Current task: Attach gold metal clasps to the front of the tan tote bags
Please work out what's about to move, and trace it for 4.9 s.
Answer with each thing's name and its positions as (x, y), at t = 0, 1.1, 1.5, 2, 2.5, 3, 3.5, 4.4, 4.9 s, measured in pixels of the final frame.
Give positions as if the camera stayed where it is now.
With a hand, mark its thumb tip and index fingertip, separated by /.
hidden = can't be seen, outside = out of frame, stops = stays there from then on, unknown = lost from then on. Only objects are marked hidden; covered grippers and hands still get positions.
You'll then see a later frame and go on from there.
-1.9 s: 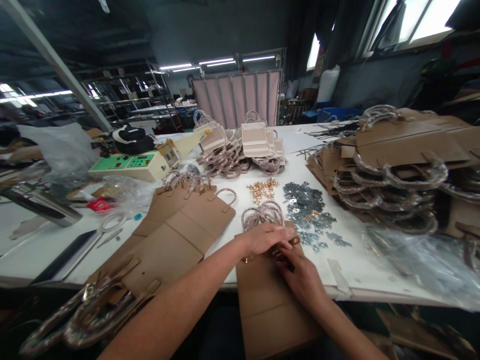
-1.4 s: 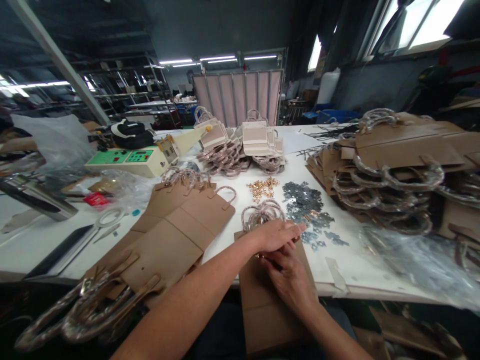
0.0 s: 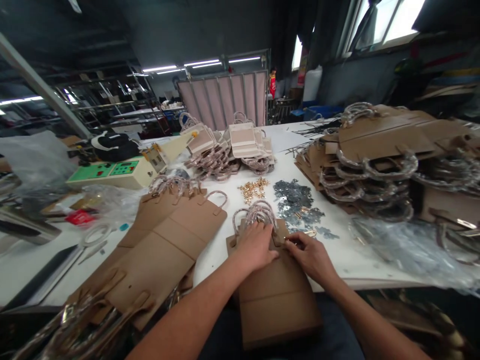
tan tote bag: (276, 284) (277, 288) (276, 289) (278, 288) (274, 290) (264, 276) (255, 253) (252, 278) (252, 278)
tan strap with gold clasp plate: (299, 238) (305, 239) (306, 237) (307, 238) (300, 241) (267, 245) stops
left hand: (277, 254)/(272, 233) (277, 241)/(275, 233) (277, 241)/(278, 234) (281, 241)/(281, 239) (280, 246)/(281, 248) (246, 257)/(237, 239) (242, 258)/(239, 247) unknown
right hand: (286, 242)/(285, 241) (289, 247)/(288, 242) (291, 247)/(288, 246) (292, 247)/(287, 248) (290, 251)/(292, 250) (283, 214)/(283, 214) (261, 195)/(260, 193) unknown

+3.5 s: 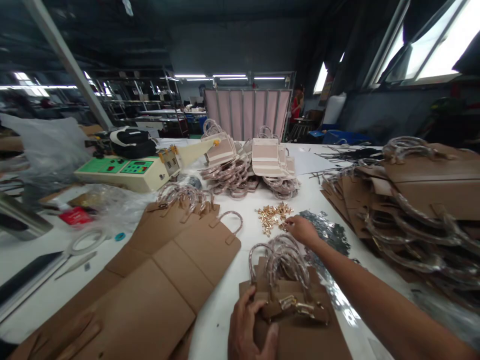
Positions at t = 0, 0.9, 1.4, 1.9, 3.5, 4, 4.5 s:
tan tote bag: (301, 345) outside stops
small gold metal clasp: (285, 224) hidden hidden outside hidden hidden outside

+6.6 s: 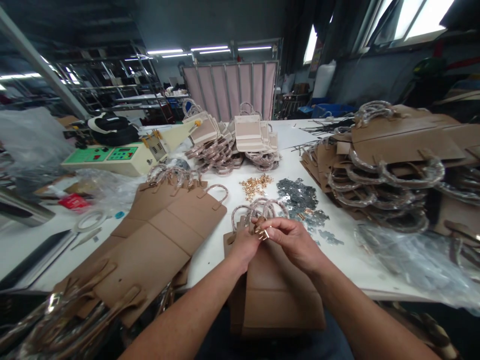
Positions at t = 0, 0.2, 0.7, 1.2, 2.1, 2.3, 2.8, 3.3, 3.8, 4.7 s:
tan tote bag: (281, 280) (280, 281) (275, 279) (268, 275) (273, 275) (274, 274) (275, 274) (276, 277) (269, 273) (266, 273)
tan strap with gold clasp plate: (269, 232) (287, 223) (288, 236) (286, 237) (287, 238) (287, 237) (283, 238) (287, 239) (280, 239) (285, 243)
tan strap with gold clasp plate: (247, 234) (243, 234) (234, 234) (237, 237) (237, 235) (236, 234) (235, 234) (237, 235) (239, 237) (241, 237)
right hand: (268, 229)/(261, 228) (284, 223)/(279, 222) (286, 234)/(283, 238) (282, 234)/(280, 239) (283, 241)/(278, 240) (283, 241)/(278, 241) (282, 241)/(280, 244) (281, 241)/(281, 245) (276, 242)/(272, 240) (279, 245)/(278, 246)

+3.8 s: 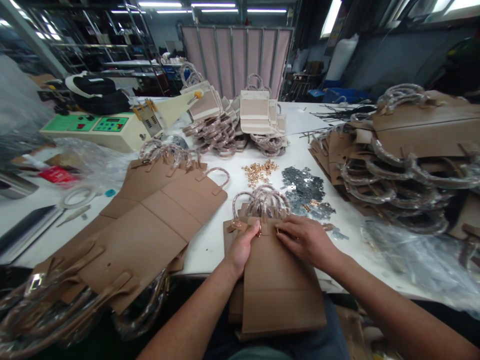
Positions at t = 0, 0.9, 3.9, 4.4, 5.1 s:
tan tote bag: hidden hidden hidden (267, 254) (270, 275)
right hand: (281, 234)/(276, 232) (283, 238)/(283, 238) (271, 121)/(280, 114) (322, 203)/(318, 202) (314, 206)/(310, 208)

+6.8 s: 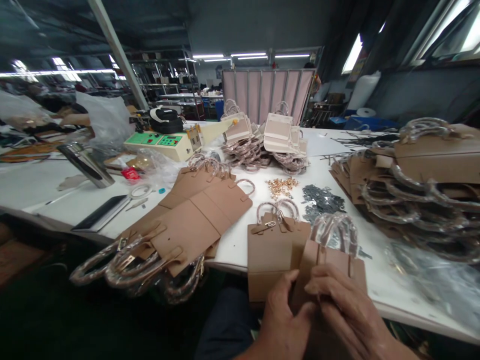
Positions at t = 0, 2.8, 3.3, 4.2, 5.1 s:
tan tote bag: (330, 300) (294, 265) (291, 264) (291, 265) (295, 272)
tan strap with gold clasp plate: hidden (291, 230) (289, 229) (272, 225) (252, 244)
left hand: (315, 304)/(306, 274) (273, 243)/(264, 225) (277, 230)/(276, 221) (270, 221)/(264, 220) (267, 228)/(271, 228)

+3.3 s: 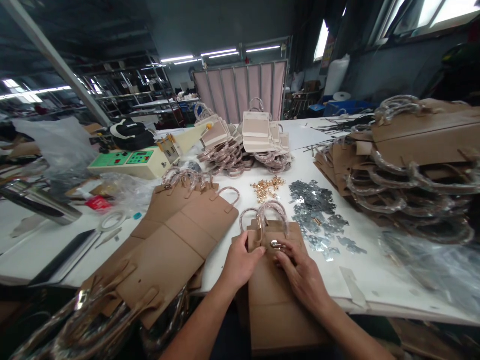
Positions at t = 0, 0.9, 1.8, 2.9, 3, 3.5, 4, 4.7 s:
tan tote bag: (283, 287) (283, 287) (285, 302) (286, 299) (281, 291) (282, 283) (283, 290) (280, 291)
tan strap with gold clasp plate: (276, 244) (258, 242) (235, 274) (233, 270) (229, 263) (264, 240) (273, 240) hidden
tan strap with gold clasp plate: hidden hidden hidden hidden hidden (320, 220) (286, 242) (287, 248)
left hand: (264, 249)/(262, 236) (255, 238)/(249, 237) (249, 252)/(255, 250) (250, 249)/(252, 246) (247, 244)/(249, 243) (250, 242)/(250, 237) (274, 250)/(275, 239) (277, 247)/(273, 246)
right hand: (278, 251)/(275, 241) (272, 246)/(271, 246) (265, 256)/(260, 250) (263, 248)/(265, 253) (278, 237)/(278, 243) (315, 220)/(316, 220) (288, 244)/(288, 242) (289, 256)/(286, 256)

